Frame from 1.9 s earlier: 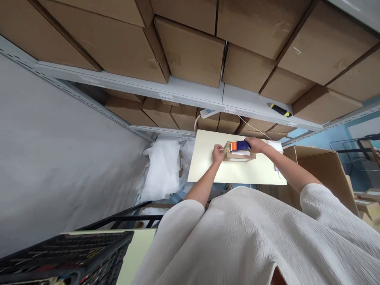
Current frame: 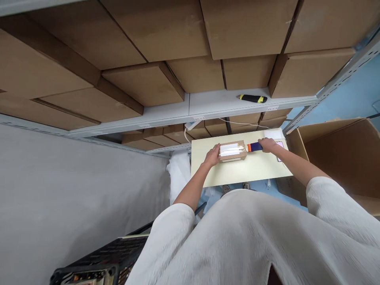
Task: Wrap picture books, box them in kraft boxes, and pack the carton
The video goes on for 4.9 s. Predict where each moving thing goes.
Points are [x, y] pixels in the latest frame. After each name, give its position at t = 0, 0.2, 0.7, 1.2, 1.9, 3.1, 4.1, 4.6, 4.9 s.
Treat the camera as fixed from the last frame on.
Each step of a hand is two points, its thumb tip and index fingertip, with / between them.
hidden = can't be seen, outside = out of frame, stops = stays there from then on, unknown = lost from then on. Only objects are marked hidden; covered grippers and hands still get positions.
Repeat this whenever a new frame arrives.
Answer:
orange and blue tape dispenser: [256, 146] [253, 146] [251, 150] [260, 153] [226, 111] [217, 99] stops
left hand: [221, 157]/[220, 144] [220, 158]/[220, 144] [221, 158]/[221, 143] [222, 158]/[221, 143] [221, 158]/[222, 145] [235, 156]/[240, 147] [261, 147]/[263, 143] [261, 145]/[263, 142] [268, 135]/[267, 135]
right hand: [265, 150]/[260, 145] [260, 150]/[255, 144] [253, 155]/[251, 148] [258, 150]/[262, 154] [232, 121]/[232, 111] [277, 144]/[275, 143] [264, 137]/[267, 135] [269, 135]/[268, 136] [274, 132]/[274, 133]

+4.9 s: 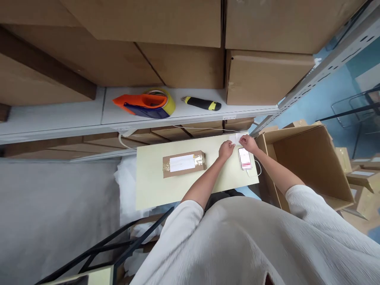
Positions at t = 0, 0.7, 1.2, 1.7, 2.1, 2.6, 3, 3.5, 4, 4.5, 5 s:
white adhesive label: [236, 139] [241, 138] [236, 140] [231, 139] [223, 143] [210, 151] [185, 161] [180, 167] [181, 166] stops
white label backing sheet: hidden hidden [248, 139] [248, 139] [238, 141] stops
left hand: [233, 145]/[233, 144] [238, 143]/[239, 145] [226, 144]/[228, 145] [221, 144]/[221, 145] [220, 146]/[220, 148] [201, 153]/[197, 146] [172, 162]/[172, 157] [170, 170]/[170, 165] [172, 170]/[174, 166] [173, 170]/[175, 163] [183, 177]/[180, 160]
right hand: [240, 142]/[240, 143] [243, 141]/[243, 142] [257, 140]/[255, 141] [261, 140]/[259, 140] [246, 144]/[245, 139] [221, 150]/[221, 149] [197, 159]/[201, 156] [194, 162]/[195, 155] [196, 162]/[194, 155] [195, 162]/[194, 155] [190, 176]/[192, 158]

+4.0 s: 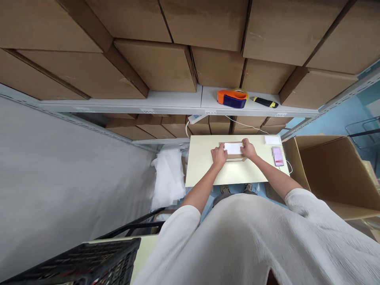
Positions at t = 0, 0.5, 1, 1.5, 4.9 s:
small kraft box: [233, 152] [233, 152] [233, 152] [238, 150] [274, 183]
white adhesive label: [233, 148] [234, 149] [233, 149] [238, 149] [274, 183]
left hand: [225, 151]/[226, 148] [225, 151]/[226, 147] [231, 159]/[229, 145] [233, 162]/[234, 143] unknown
right hand: [243, 148]/[241, 142] [242, 148]/[240, 143] [236, 159]/[238, 145] [243, 159]/[245, 146] [277, 182]/[277, 183]

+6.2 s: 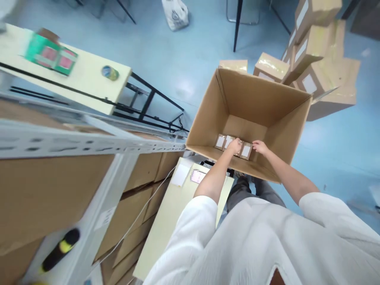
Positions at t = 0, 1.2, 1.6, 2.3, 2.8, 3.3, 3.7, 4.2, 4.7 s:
left hand: [240, 143]/[241, 141] [205, 241]/[201, 229] outside outside outside outside outside outside outside
right hand: [252, 144]/[251, 142] [207, 219]/[204, 215] outside outside outside outside outside outside outside

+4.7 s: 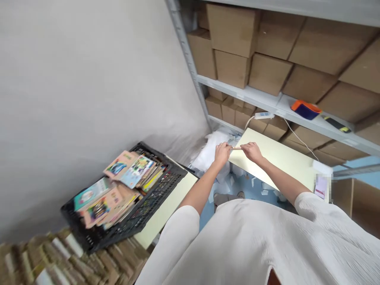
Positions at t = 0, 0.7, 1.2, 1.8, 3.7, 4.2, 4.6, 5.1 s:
pink picture book: [236, 148] [259, 148] [258, 145] [258, 147] [259, 148] [256, 147] stops
left hand: [230, 148]/[233, 148] [254, 144]/[256, 147] unknown
right hand: [242, 148]/[240, 148] [264, 151]/[262, 153] [261, 157]/[258, 153] [257, 164]/[256, 158] [260, 153]/[262, 154] [257, 156]/[256, 155] [258, 158]/[257, 155] [258, 158]/[260, 156]

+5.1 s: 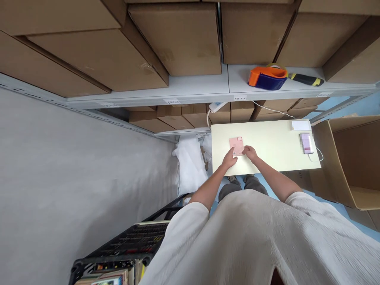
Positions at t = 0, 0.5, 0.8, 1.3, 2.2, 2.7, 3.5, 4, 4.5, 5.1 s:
pink picture book: [236, 146] [240, 144] [235, 144] [235, 144] [220, 134] stops
black and yellow utility knife: [306, 79] [306, 79] [306, 79] [306, 79] [306, 79] [306, 79] [306, 79] [303, 79] [304, 85] [298, 139]
right hand: [243, 152]/[243, 148] [241, 144]/[241, 145] [237, 151]/[236, 150] [242, 155]/[237, 152] [228, 153]/[222, 143] [227, 154]/[222, 142] [273, 132]/[272, 123] [305, 85]/[304, 81] [307, 89]/[306, 86] [295, 146]/[295, 145]

